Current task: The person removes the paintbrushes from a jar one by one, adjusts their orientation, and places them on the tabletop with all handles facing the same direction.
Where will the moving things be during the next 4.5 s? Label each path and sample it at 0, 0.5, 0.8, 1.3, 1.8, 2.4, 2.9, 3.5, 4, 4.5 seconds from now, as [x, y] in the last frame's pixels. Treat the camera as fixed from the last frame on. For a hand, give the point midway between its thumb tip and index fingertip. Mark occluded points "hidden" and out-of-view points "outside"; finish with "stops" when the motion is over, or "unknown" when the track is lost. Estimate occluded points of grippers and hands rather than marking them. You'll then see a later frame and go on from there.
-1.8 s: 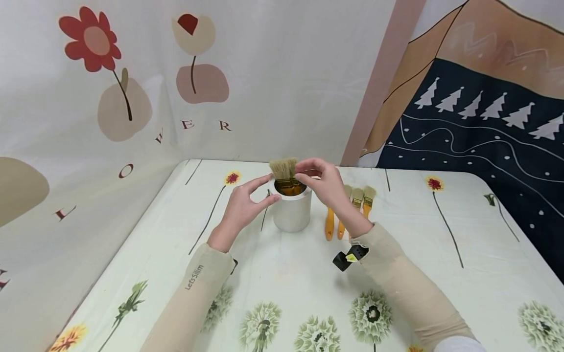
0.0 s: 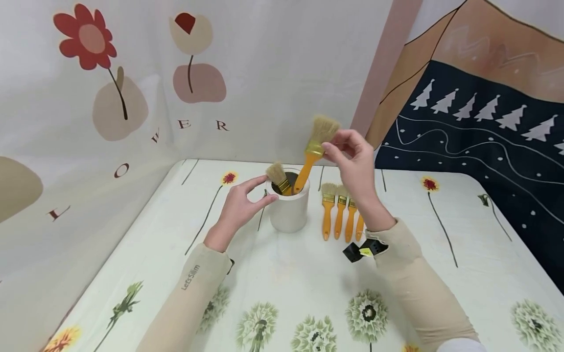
orange-handled paintbrush: [313, 154] [344, 148] [361, 154] [382, 172] [384, 190] [379, 205] [376, 208] stops
right hand: [318, 142] [352, 132] [368, 139] [389, 157] [388, 175] [383, 192] [378, 196] [378, 198] [370, 185] [328, 170]

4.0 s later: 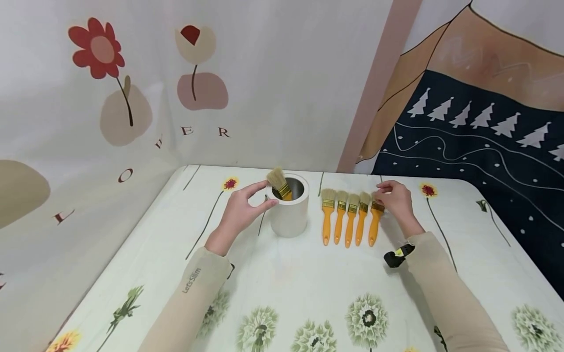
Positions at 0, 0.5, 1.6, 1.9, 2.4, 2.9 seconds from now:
orange-handled paintbrush: [283, 189] [283, 189] [280, 189] [281, 189] [290, 174] hidden
right hand: [369, 189] [327, 174] [271, 183] [271, 186] [285, 161] unknown

